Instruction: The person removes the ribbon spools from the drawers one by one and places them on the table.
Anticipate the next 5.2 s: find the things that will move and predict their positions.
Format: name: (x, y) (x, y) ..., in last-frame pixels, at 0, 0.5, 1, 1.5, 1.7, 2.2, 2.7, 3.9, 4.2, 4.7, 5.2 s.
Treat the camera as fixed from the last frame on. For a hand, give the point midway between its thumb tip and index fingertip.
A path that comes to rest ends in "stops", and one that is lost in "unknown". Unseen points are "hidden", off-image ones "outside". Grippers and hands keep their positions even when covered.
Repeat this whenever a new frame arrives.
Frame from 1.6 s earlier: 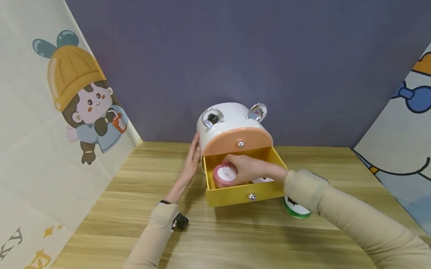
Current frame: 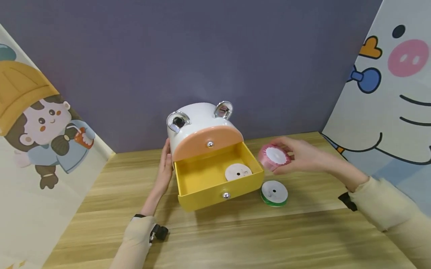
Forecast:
pink ribbon spool: (274, 157) (300, 170) (305, 184) (303, 191) stops
white spool with thin gold ribbon: (238, 173) (238, 173) (238, 173) (238, 173) (238, 173) (238, 173) (238, 173) (238, 173) (236, 172) (237, 165) (248, 150)
right hand: (273, 159) (299, 172) (307, 188) (305, 195) (305, 195) (304, 180) (252, 149) (236, 171) (239, 172) (239, 166) (249, 153)

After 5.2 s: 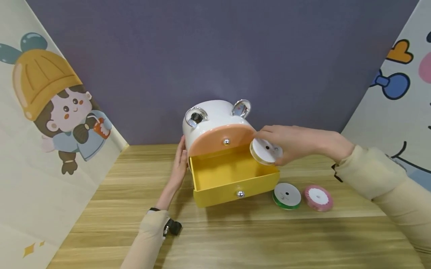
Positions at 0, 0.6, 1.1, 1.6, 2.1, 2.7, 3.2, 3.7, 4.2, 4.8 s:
white spool with thin gold ribbon: (265, 150) (308, 159) (319, 189) (305, 220) (295, 232) stops
right hand: (267, 153) (307, 162) (317, 190) (304, 223) (293, 234) (293, 236) (266, 225) (242, 203) (239, 198) (234, 186)

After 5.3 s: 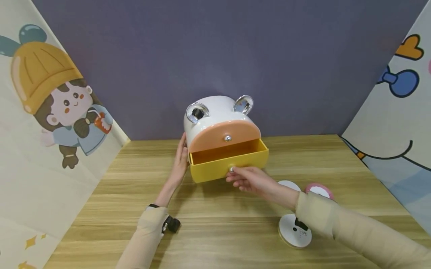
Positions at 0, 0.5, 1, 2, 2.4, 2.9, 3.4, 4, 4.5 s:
right hand: (231, 174) (228, 164) (226, 160) (227, 161) (231, 173) (227, 175) stops

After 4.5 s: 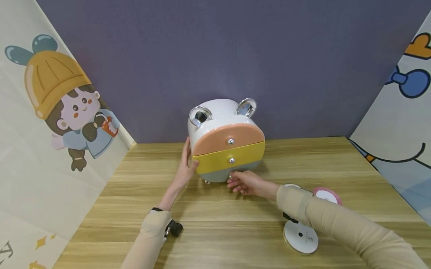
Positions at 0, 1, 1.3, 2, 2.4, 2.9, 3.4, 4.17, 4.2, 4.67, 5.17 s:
cream ribbon spool: hidden (231, 184) (231, 184) (231, 184) (231, 184) (228, 185) (230, 185) (246, 180) (248, 180) (301, 199) (339, 233)
grey-green drawer: (228, 175) (233, 182) (235, 185) stops
right hand: (231, 180) (236, 199) (238, 207) (246, 230) (229, 182) (231, 188) (233, 186) (249, 181) (251, 180) (299, 200) (338, 232)

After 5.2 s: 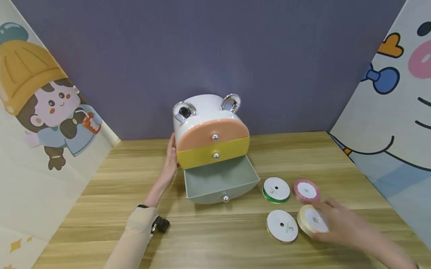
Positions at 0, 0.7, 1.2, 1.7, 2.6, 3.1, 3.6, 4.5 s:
cream ribbon spool: (313, 221) (318, 227) (315, 231) stops
grey-green drawer: (222, 181) (222, 181) (222, 181) (222, 181) (221, 180) (219, 177) (217, 172) hidden
right hand: (315, 220) (318, 229) (316, 224) (264, 215) (224, 206) (222, 196) (217, 183) unknown

